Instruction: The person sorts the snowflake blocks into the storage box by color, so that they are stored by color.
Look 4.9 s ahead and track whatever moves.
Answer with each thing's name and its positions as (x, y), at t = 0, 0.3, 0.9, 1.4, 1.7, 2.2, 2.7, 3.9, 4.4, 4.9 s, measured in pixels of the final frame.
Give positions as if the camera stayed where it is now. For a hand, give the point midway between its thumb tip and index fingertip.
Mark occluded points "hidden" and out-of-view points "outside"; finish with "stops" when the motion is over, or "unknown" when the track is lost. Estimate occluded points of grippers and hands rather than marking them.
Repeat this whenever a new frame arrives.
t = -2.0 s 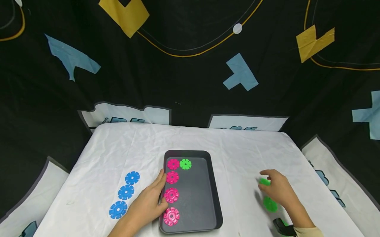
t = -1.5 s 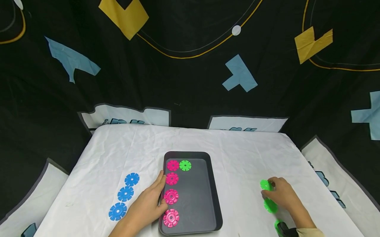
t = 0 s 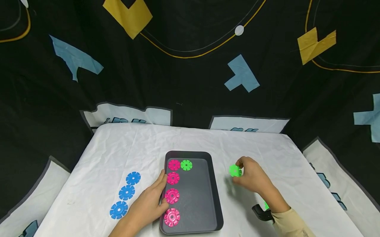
small green snowflake block: (235, 171) (225, 170) (208, 171) (192, 173) (187, 178) stops
right hand: (230, 171) (220, 171) (203, 172) (188, 174) (183, 177) (187, 175) (205, 174) (253, 193) (265, 202) (266, 208)

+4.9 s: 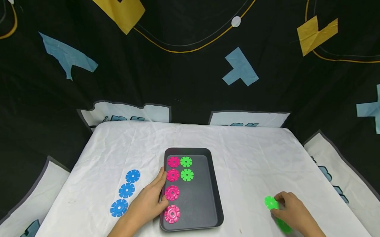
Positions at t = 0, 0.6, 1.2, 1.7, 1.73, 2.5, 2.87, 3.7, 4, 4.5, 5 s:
medium green snowflake block: (271, 203) (268, 202) (257, 199) (240, 186) (238, 185) (209, 180) (198, 186) (186, 191) stops
right hand: (266, 204) (264, 203) (253, 199) (237, 186) (236, 186) (208, 180) (196, 185) (186, 190) (194, 188) (230, 186) (259, 202)

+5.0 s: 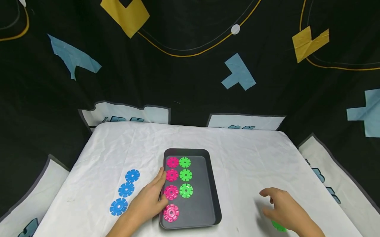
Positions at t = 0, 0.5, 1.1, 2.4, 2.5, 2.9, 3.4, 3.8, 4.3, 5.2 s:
large green snowflake block: (279, 226) (279, 226) (279, 225) (220, 192) (215, 192) (196, 197) (185, 211) stops
right hand: (256, 202) (267, 222) (271, 228) (215, 193) (210, 192) (192, 199) (182, 212) (184, 204) (204, 178) (209, 175)

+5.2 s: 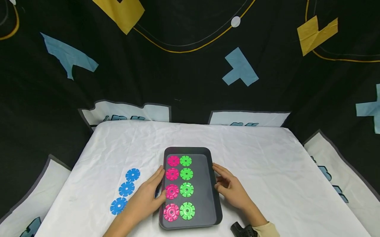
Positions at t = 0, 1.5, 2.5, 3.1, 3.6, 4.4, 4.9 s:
small blue snowflake block: (133, 174) (135, 174) (178, 157) (202, 160) stops
left hand: (161, 178) (133, 172) (175, 156) (195, 161) (197, 161) (173, 144) (147, 162)

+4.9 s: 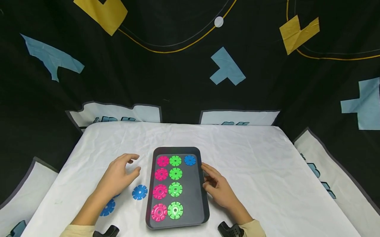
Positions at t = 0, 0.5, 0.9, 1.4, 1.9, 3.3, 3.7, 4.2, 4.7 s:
small blue snowflake block: (140, 192) (140, 192) (140, 192) (139, 189) (143, 174) (192, 173) stops
left hand: (136, 162) (139, 187) (139, 191) (138, 188) (142, 174) (189, 171) (188, 170) (175, 159) (146, 162)

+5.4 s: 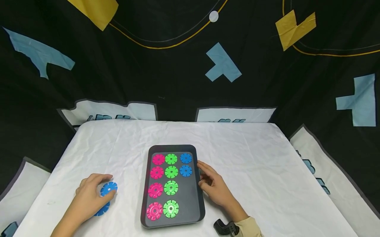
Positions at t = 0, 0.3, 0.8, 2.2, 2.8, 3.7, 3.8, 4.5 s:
medium blue snowflake block: (109, 190) (109, 191) (107, 189) (174, 163) (190, 183) stops
left hand: (112, 183) (110, 189) (108, 187) (172, 163) (187, 183) (173, 164) (169, 162) (121, 178)

